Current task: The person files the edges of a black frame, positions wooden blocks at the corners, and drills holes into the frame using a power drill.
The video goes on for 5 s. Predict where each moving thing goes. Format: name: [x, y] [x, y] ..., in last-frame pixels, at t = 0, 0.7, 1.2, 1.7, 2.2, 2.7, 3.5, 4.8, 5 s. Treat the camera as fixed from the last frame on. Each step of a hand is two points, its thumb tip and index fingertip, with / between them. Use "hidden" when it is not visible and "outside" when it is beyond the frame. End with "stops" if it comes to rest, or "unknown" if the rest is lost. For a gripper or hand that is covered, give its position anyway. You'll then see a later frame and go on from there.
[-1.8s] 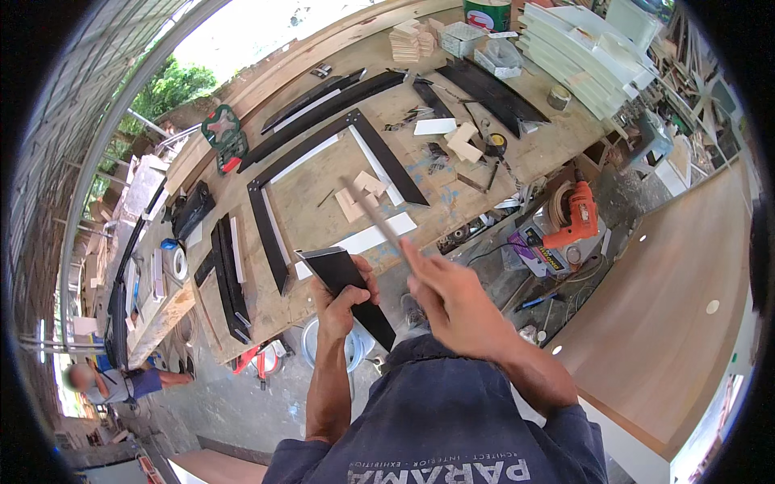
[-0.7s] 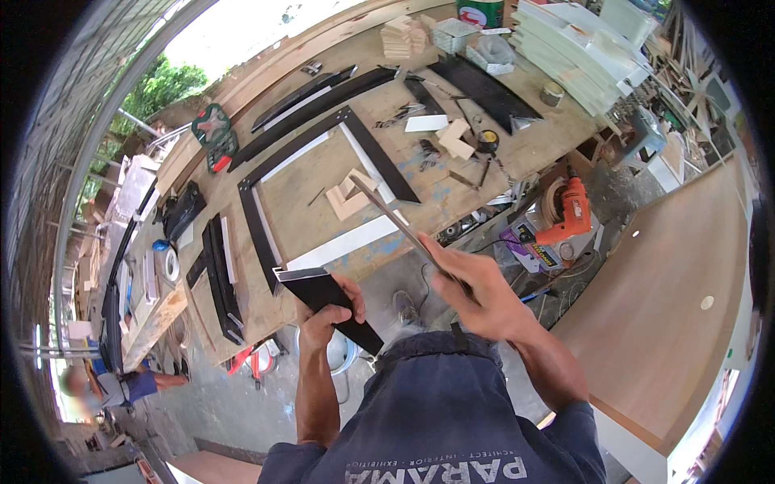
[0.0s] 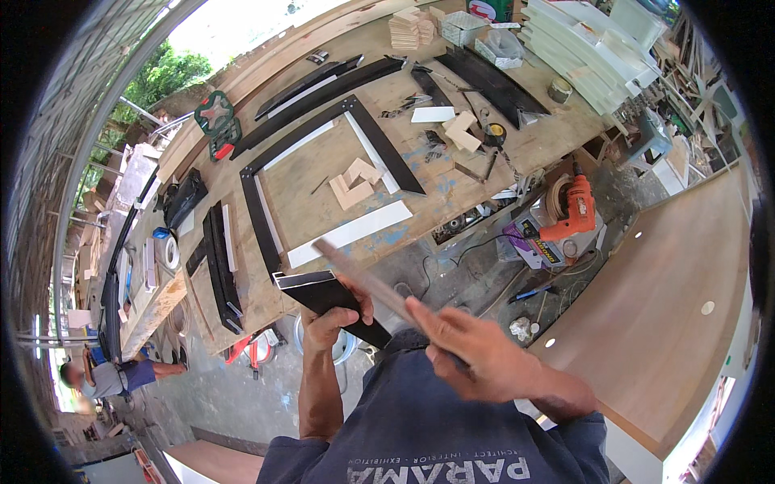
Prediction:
flat metal hand file: [373, 286] [362, 292] [382, 238] [390, 220] [403, 245] [419, 277] [418, 251] [413, 291] [384, 288]
black mitred aluminium frame bar: [335, 304] [333, 303] [339, 296] [352, 299] [359, 290] [360, 287] [377, 290] [316, 293] [310, 296]
left hand: [351, 317]/[359, 288] [347, 318]/[357, 289] [353, 304]/[357, 280] [365, 300]/[369, 278] [352, 291]/[349, 258] [380, 276]/[361, 267] [393, 275]/[381, 280] [358, 293]/[342, 274] [358, 297]/[343, 280]
right hand: [438, 356]/[412, 293] [434, 363]/[405, 300] [433, 319]/[415, 252] [433, 292]/[416, 226] outside/[222, 481] [464, 368]/[465, 310] [448, 328]/[453, 275] [480, 347]/[458, 299] [447, 335]/[424, 288]

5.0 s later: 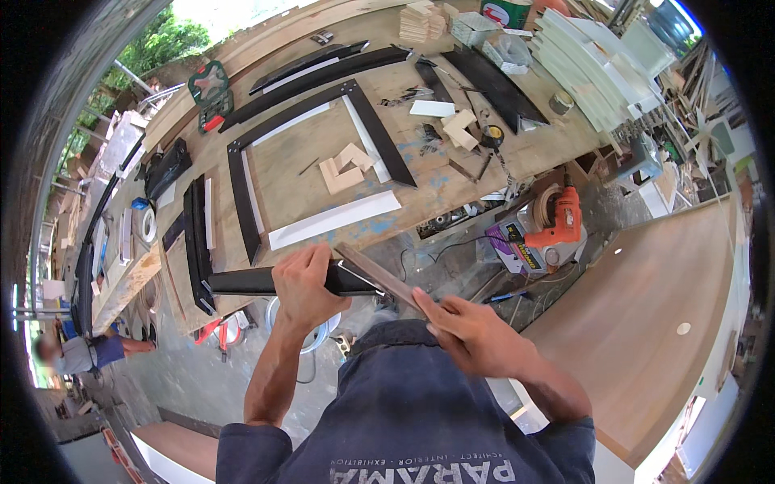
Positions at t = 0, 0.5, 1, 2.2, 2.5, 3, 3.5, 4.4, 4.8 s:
flat metal hand file: [385, 280] [380, 279] [367, 291] [428, 157] stops
black mitred aluminium frame bar: [293, 281] [299, 276] [284, 274] [172, 253] [152, 268] [178, 198] [187, 196] [194, 201] [200, 211]
L-shaped wooden corner block: [337, 180] [337, 180] [337, 180] [337, 180] [330, 180] [196, 93] [106, 145] [114, 157] [152, 123]
left hand: [342, 285]/[330, 266] [346, 290]/[336, 265] [333, 288]/[320, 264] [190, 253]/[166, 219] [80, 294]/[74, 253] [165, 191]/[179, 176] [181, 193]/[188, 166] [198, 190]/[190, 154] [211, 203]/[198, 172]
right hand: [433, 332]/[415, 283] [428, 342]/[412, 290] [426, 346]/[404, 297] [399, 173]/[401, 157] [351, 199]/[337, 176] [253, 77]/[250, 77] [146, 149]/[119, 134] [175, 167]/[145, 139] [193, 191]/[159, 163]

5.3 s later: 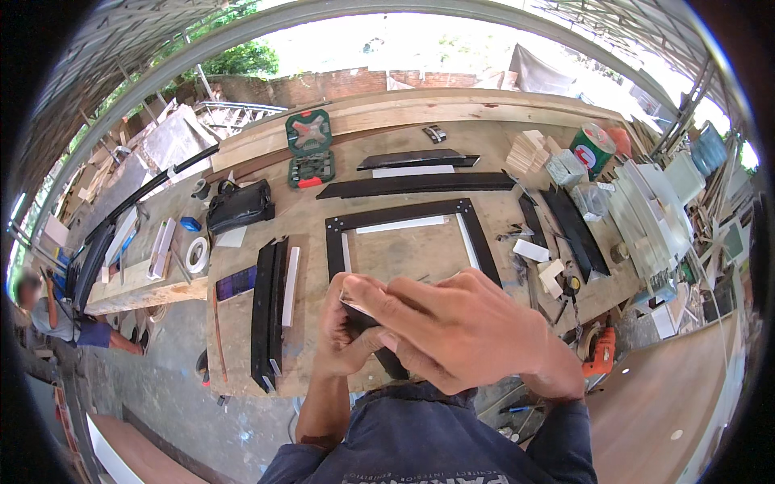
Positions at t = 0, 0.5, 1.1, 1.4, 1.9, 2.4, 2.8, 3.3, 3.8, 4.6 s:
black mitred aluminium frame bar: [380, 344] [371, 342] [318, 321] [291, 325] [296, 344] [297, 349] [284, 339] [287, 317] [325, 331] [343, 345]
L-shaped wooden corner block: [354, 300] [338, 302] [254, 245] [181, 249] [187, 289] [188, 286] [169, 189] [207, 172] [196, 225] [219, 256]
L-shaped wooden corner block: hidden hidden [450, 281] [447, 286] [438, 348] [430, 362] [440, 348] [453, 324] [456, 369] [449, 361]
left hand: [396, 335]/[366, 288] [373, 330]/[346, 281] [359, 332]/[360, 326] [293, 312]/[297, 302] [265, 325]/[273, 315] [260, 330]/[273, 325] [359, 359]/[333, 341] [366, 341]/[351, 332] [313, 307]/[322, 307] [320, 317]/[331, 322]
right hand: [412, 339]/[365, 275] [410, 340]/[354, 293] [462, 295]/[465, 267] [458, 295]/[462, 265] [434, 357]/[437, 337] [425, 370]/[424, 357] [432, 359]/[432, 343] [450, 328]/[452, 318] [460, 370]/[460, 359] [460, 362]/[444, 357]

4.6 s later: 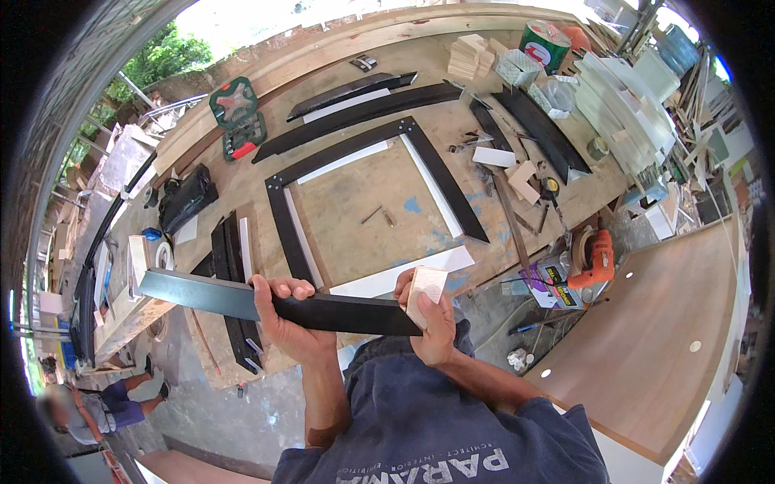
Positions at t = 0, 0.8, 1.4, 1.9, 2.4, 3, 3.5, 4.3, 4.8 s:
black mitred aluminium frame bar: [285, 307] [352, 313] [403, 309] [411, 304] [416, 306] [410, 301] [411, 294] [402, 286] [397, 284]
L-shaped wooden corner block: [138, 258] [228, 307] [315, 326] [324, 325] [334, 330] [328, 323] [323, 322] [318, 317] [318, 307]
L-shaped wooden corner block: [425, 294] [464, 267] [480, 254] [485, 247] [492, 244] [490, 242] [482, 242] [478, 243] hidden
left hand: [251, 284]/[265, 286] [241, 332]/[250, 303] [313, 342]/[308, 333] [330, 340]/[320, 333] [357, 347]/[331, 334] [354, 341]/[319, 327] [337, 345]/[311, 318] [330, 341]/[308, 318] [328, 330]/[316, 311]
right hand: [422, 297]/[404, 294] [464, 285]/[462, 272] [486, 268]/[494, 263] [491, 258]/[501, 253] [498, 256]/[505, 250] [489, 261]/[502, 247] [491, 273]/[501, 239] [485, 262]/[479, 222] [486, 259]/[482, 240]

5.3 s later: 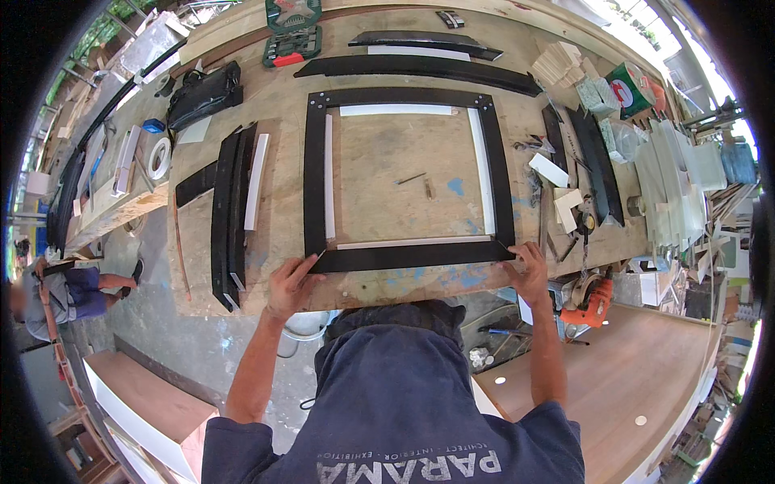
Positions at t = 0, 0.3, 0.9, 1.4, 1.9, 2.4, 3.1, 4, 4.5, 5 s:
left hand: [320, 282]/[315, 252] [324, 280]/[319, 230] [315, 280]/[317, 241] [304, 275]/[329, 247] [311, 281]/[336, 248] [311, 289]/[330, 231] [316, 276]/[338, 224] [315, 276]/[336, 216] [312, 266]/[340, 219] [306, 273]/[335, 218]
right hand: [504, 268]/[511, 241] [499, 266]/[510, 225] [500, 262]/[510, 227] [393, 278]/[391, 240] [383, 276]/[384, 246] stops

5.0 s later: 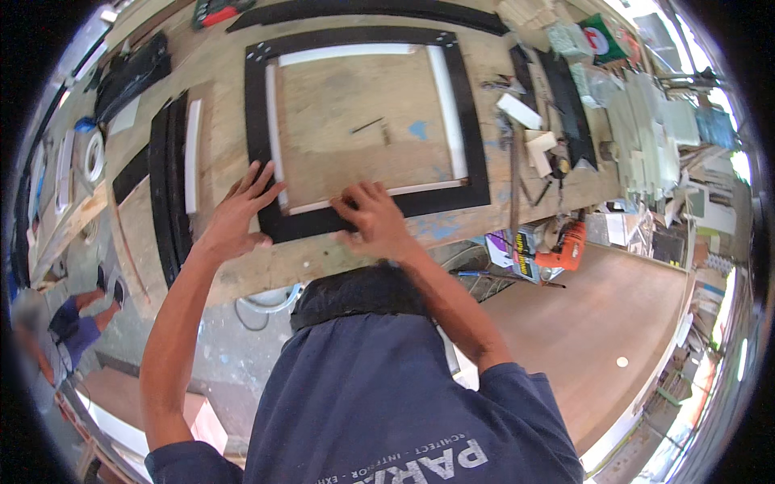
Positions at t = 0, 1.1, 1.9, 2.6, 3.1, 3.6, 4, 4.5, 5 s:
black mitred aluminium frame bar: [375, 212] [386, 214] [385, 216] [388, 212] [394, 208] [392, 209] [394, 207] [389, 220] [383, 237]
left hand: [261, 247]/[284, 181] [438, 226]/[456, 202] [434, 231]/[455, 203] [458, 221]/[462, 201] [466, 215]/[464, 195] [466, 214]/[465, 192] [463, 213]/[451, 181] [460, 217]/[436, 196] [462, 230]/[449, 209]
right hand: [339, 238]/[337, 203] [467, 197]/[470, 204] [438, 147]/[458, 141] [439, 142]/[459, 135] [440, 131]/[458, 135] [435, 130]/[458, 130] [460, 171]/[473, 171] [472, 210]/[483, 208] [472, 217]/[490, 216]

